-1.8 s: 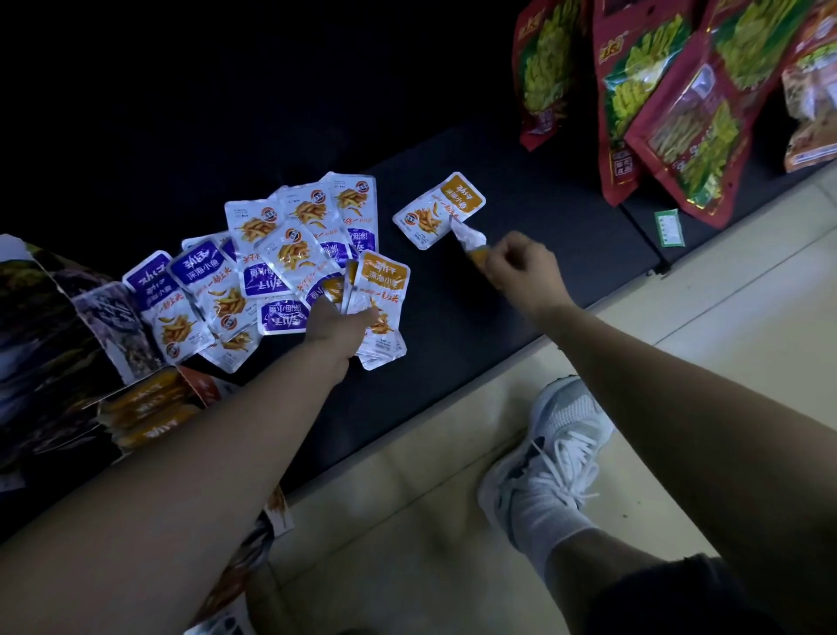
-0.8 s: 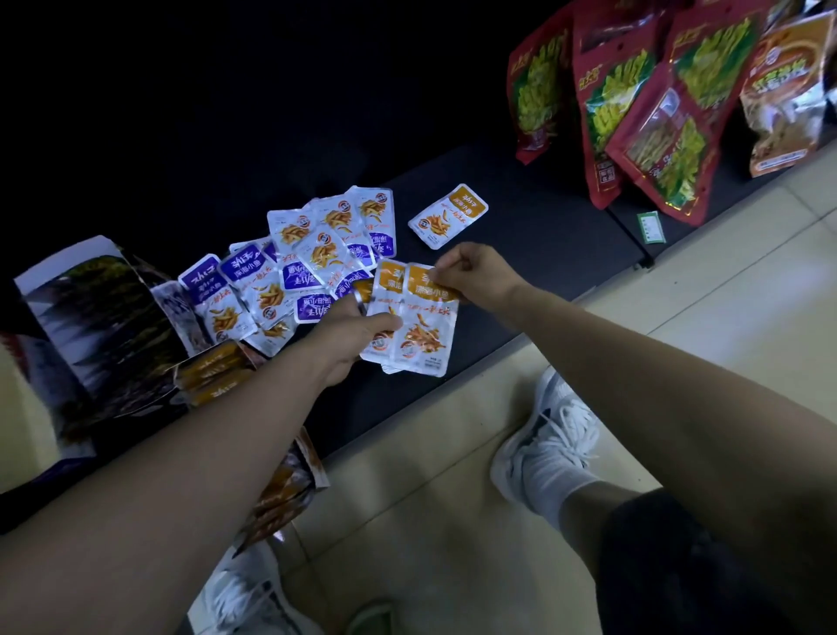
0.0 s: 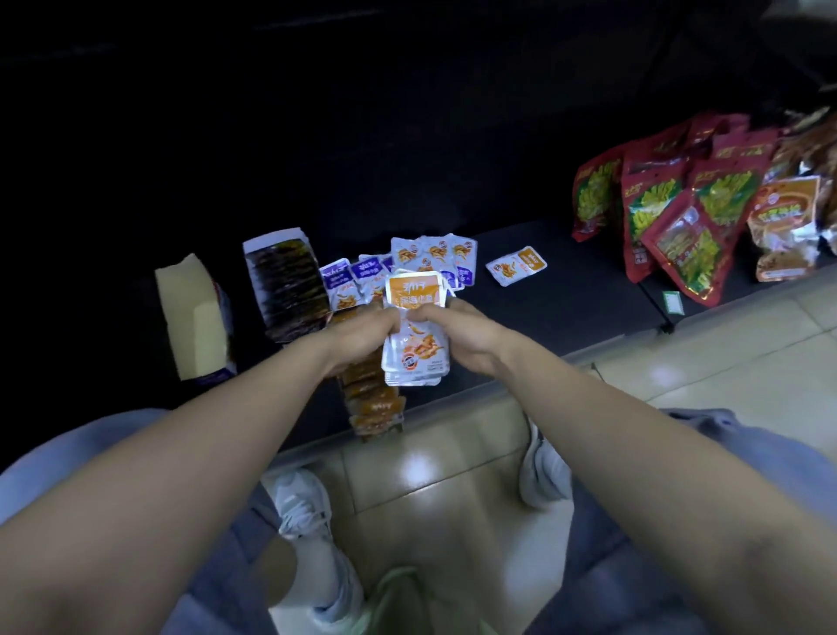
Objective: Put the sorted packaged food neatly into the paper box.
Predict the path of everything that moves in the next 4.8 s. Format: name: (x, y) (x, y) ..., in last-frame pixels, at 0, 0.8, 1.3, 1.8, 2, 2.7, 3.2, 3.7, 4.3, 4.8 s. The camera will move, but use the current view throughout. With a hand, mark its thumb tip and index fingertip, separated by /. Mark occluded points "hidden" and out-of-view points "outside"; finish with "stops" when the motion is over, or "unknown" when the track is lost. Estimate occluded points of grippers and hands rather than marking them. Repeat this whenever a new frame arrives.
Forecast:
stack of orange-and-white snack packets: (416, 330) (383, 329) (380, 330) (374, 349) (371, 352) (369, 361) (370, 369) hidden hidden hidden
left hand: (403, 319)/(409, 323) (347, 395)/(346, 379) (348, 400)/(357, 384) (353, 403)/(354, 388) (355, 403)/(347, 388) (366, 383)/(352, 385) (368, 377)/(355, 383) (364, 353)/(366, 373) (358, 372)/(348, 380) (359, 359)/(353, 378)
right hand: (403, 316)/(406, 312) (372, 340)/(381, 305) (373, 348)/(371, 323) (376, 372)/(372, 339) (371, 375)/(370, 343) (375, 357)/(374, 354) (371, 376)/(376, 365) (379, 342)/(372, 353) (370, 364)/(381, 356) (380, 350)/(385, 361)

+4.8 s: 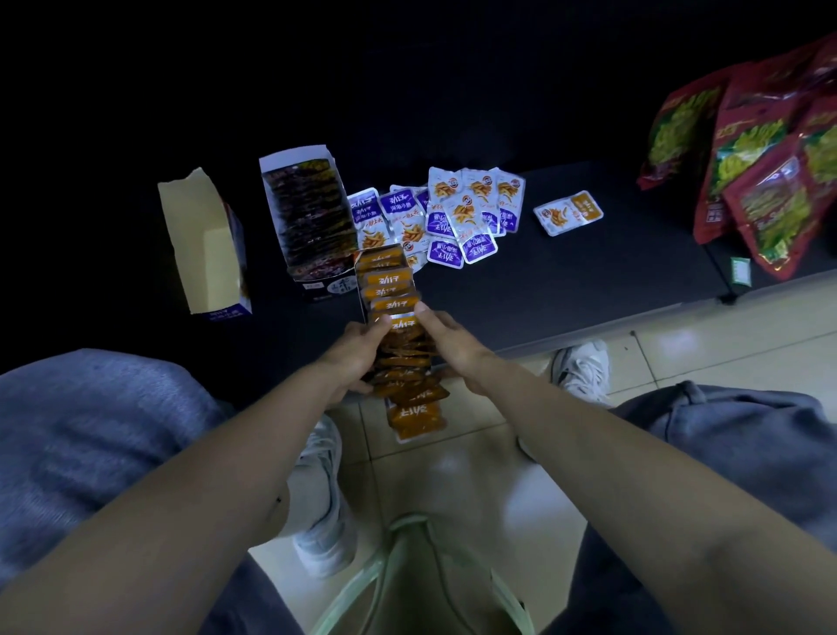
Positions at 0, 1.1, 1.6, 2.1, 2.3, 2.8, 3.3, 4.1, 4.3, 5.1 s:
orange-and-white snack packet: (569, 213) (569, 213) (545, 262) (530, 276) (533, 259) (449, 259) (409, 295) (398, 304) (403, 303) (395, 310)
left hand: (391, 310)/(381, 329) (508, 275)/(509, 244) (500, 276)/(498, 248) (499, 267)/(499, 254) (492, 248)/(499, 246) (379, 299)/(382, 296) (384, 326)/(371, 318) (389, 331)/(372, 319) (383, 331)/(370, 321) (390, 322)/(372, 322)
right hand: (416, 302)/(417, 313) (552, 266)/(558, 235) (541, 262)/(546, 258) (535, 278)/(541, 271) (530, 268)/(532, 260) (446, 253)/(444, 254) (413, 293)/(410, 290) (409, 304)/(399, 301) (418, 299)/(412, 305) (404, 305)/(395, 299)

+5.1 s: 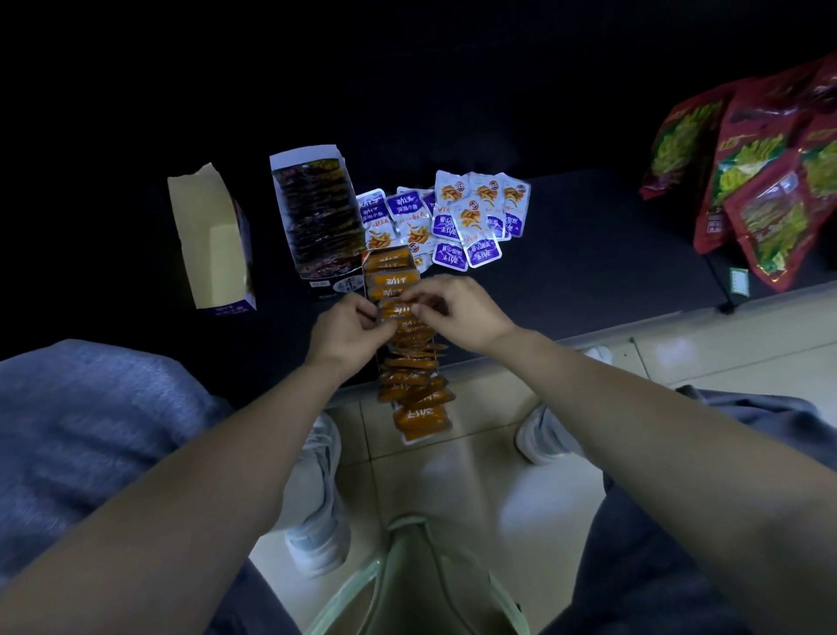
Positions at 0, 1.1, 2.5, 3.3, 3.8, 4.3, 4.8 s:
paper box of orange snack packets: (405, 342) (404, 338) (401, 326) (405, 327) (438, 327) (576, 268) (598, 256)
left hand: (397, 322)/(380, 321) (382, 318)/(398, 365) (393, 339)/(399, 365) (382, 318)/(384, 334) (419, 315)/(429, 333) (568, 254)/(573, 281) (593, 252)/(593, 251)
right hand: (412, 305)/(404, 299) (405, 335)/(410, 361) (418, 339)/(443, 318) (405, 323)/(414, 320) (446, 327)/(442, 331) (590, 265)/(572, 279) (612, 262)/(607, 264)

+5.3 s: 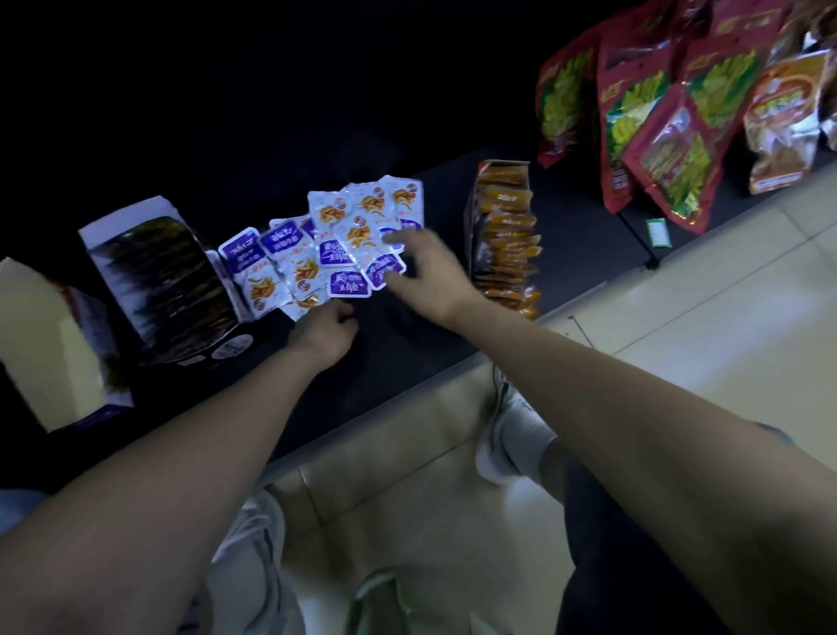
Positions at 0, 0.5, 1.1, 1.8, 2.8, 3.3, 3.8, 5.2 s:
pile of purple-and-white snack packets: (324, 245) (327, 240) (336, 254) (353, 274) (334, 270) stops
small stack of purple-and-white snack packets: hidden hidden hidden (323, 366) (317, 383) (311, 386) (290, 392) (288, 391)
purple-and-white snack packet: hidden hidden (384, 268) (401, 312) (367, 376) (341, 381) hidden hidden
purple-and-white snack packet: hidden hidden hidden hidden hidden hidden (356, 332) (364, 353)
left hand: (354, 318)/(353, 311) (333, 291)/(311, 249) (337, 279)/(294, 239) (331, 373)/(293, 349) (308, 380)/(328, 362) (312, 389)/(319, 371) (297, 376)/(298, 374) (290, 373)/(292, 373)
right hand: (387, 272)/(389, 238) (359, 291)/(361, 243) (375, 288)/(402, 230) (389, 313)/(409, 291) (368, 367)/(358, 359) (366, 389)/(367, 373) (358, 348)/(356, 315) (355, 371)/(368, 323)

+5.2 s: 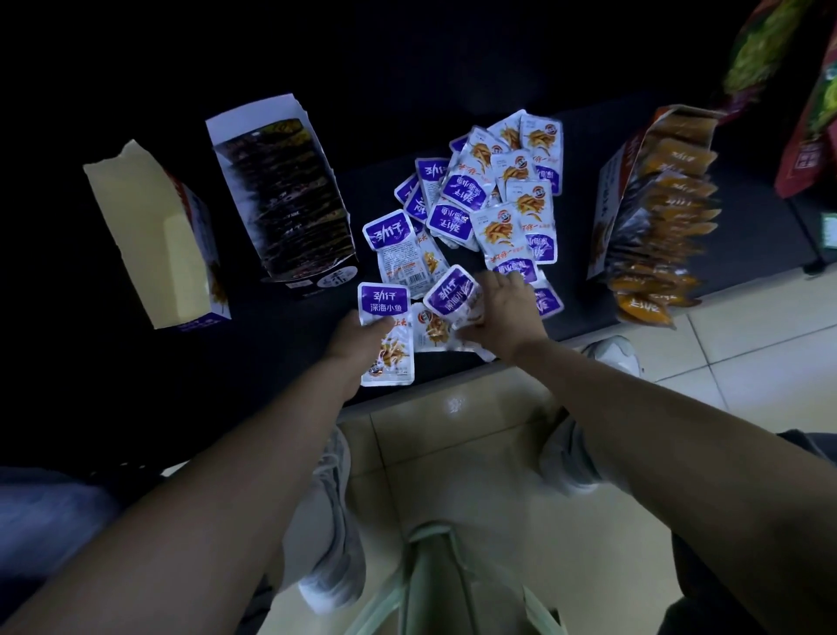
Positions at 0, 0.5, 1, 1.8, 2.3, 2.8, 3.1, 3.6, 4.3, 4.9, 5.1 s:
small stack of purple-and-white snack packets: (386, 334) (391, 330) (401, 324) (369, 333) (406, 359) (408, 360) (416, 364) (418, 331) (339, 346) (354, 347) (345, 348)
purple-and-white snack packet: (467, 309) (485, 287) (405, 320) hidden hidden hidden hidden hidden hidden hidden hidden
purple-and-white snack packet: (438, 329) (438, 329) (438, 329) (456, 327) (481, 370) (459, 373) (451, 375) hidden hidden hidden hidden
open purple paper box with tan interior: (158, 238) (158, 238) (158, 238) (158, 238) (158, 238) (158, 238) (158, 238) (158, 238) (157, 241) (243, 313) (249, 309)
left hand: (392, 316)/(391, 316) (391, 309)/(393, 306) (407, 310)/(415, 305) (376, 315)/(379, 314) (417, 350)/(423, 345) (430, 347)/(441, 347) (450, 343)/(454, 352) (425, 337)/(435, 324) (238, 341)/(195, 299) (217, 358)/(201, 344) (236, 359)/(223, 332)
right hand: (456, 326)/(476, 277) (477, 270)/(481, 279) (446, 296)/(439, 280) (471, 313)/(459, 306) (477, 343)/(470, 337) (449, 329)/(445, 325) (438, 328)/(438, 323) (429, 312)/(417, 318) (322, 324)/(337, 320) (336, 327)/(350, 324) (327, 328)/(340, 326)

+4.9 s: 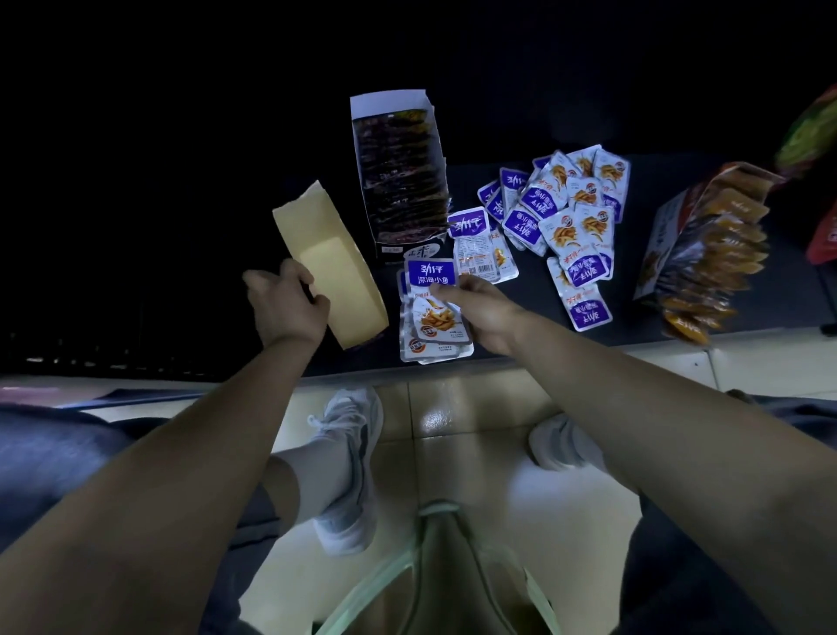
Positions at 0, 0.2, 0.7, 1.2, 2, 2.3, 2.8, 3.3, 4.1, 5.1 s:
small stack of purple-and-white snack packets: (434, 310) (426, 310) (436, 300) (504, 292) (469, 290) (465, 287) (464, 289) (447, 299) (416, 294) (416, 281)
open purple paper box with tan interior: (332, 267) (336, 265) (362, 299) (450, 335) (460, 328) (460, 327) (461, 347) (454, 348) (432, 338) (420, 319)
left hand: (316, 296)/(305, 281) (328, 301)/(323, 276) (338, 331)/(338, 301) (422, 352)/(424, 324) (449, 315)/(437, 286) (447, 325)/(419, 265) (450, 346)/(440, 314) (435, 344)/(429, 315) (415, 320)/(388, 295) (403, 305)/(390, 270)
right hand: (426, 288)/(433, 292) (417, 288)/(423, 291) (433, 277)/(443, 265) (505, 272)/(507, 262) (468, 280)/(473, 260) (466, 280)/(473, 257) (466, 279)/(476, 253) (449, 293)/(462, 262) (438, 309)/(450, 277) (446, 326)/(441, 284)

